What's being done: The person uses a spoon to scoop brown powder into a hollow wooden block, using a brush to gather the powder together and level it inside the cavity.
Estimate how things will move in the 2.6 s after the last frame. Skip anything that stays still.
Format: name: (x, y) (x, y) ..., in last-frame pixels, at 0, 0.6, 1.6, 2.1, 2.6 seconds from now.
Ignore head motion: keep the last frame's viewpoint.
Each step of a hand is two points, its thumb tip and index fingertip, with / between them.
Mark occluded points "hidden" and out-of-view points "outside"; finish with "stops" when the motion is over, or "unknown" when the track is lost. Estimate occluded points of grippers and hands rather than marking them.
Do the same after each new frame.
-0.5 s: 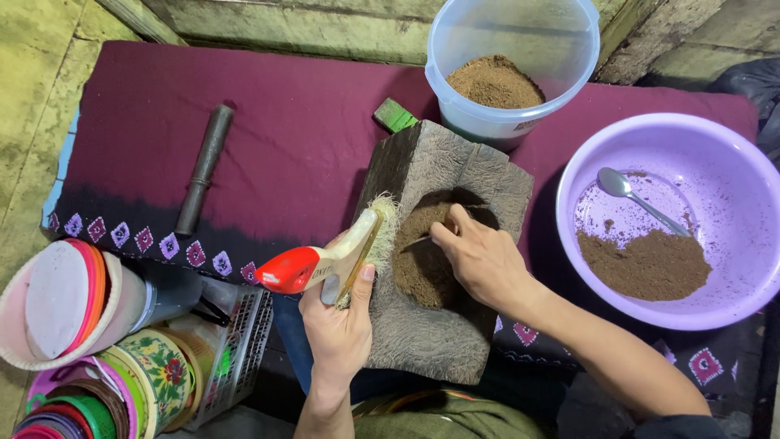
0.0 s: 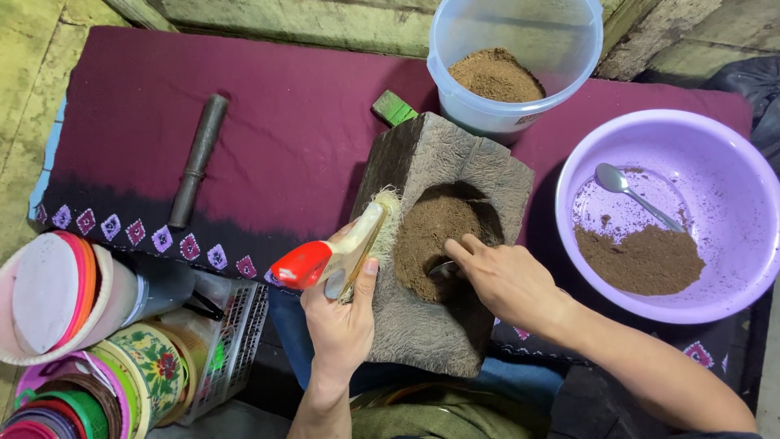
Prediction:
red-tipped brush bunched with a thin utensil: (338, 251) (374, 268) (507, 319) (515, 336) (562, 306)
small metal scooping spoon: (444, 267) (451, 271) (476, 248) (493, 241) (592, 244)
left hand: (373, 261)/(357, 232) (381, 276)/(358, 249) (427, 330)/(462, 301) (425, 340)/(465, 317) (504, 323)/(520, 300)
right hand: (474, 263)/(462, 258) (476, 268)/(448, 269) (485, 263)/(491, 252) (506, 260)/(509, 246) (602, 255)/(623, 248)

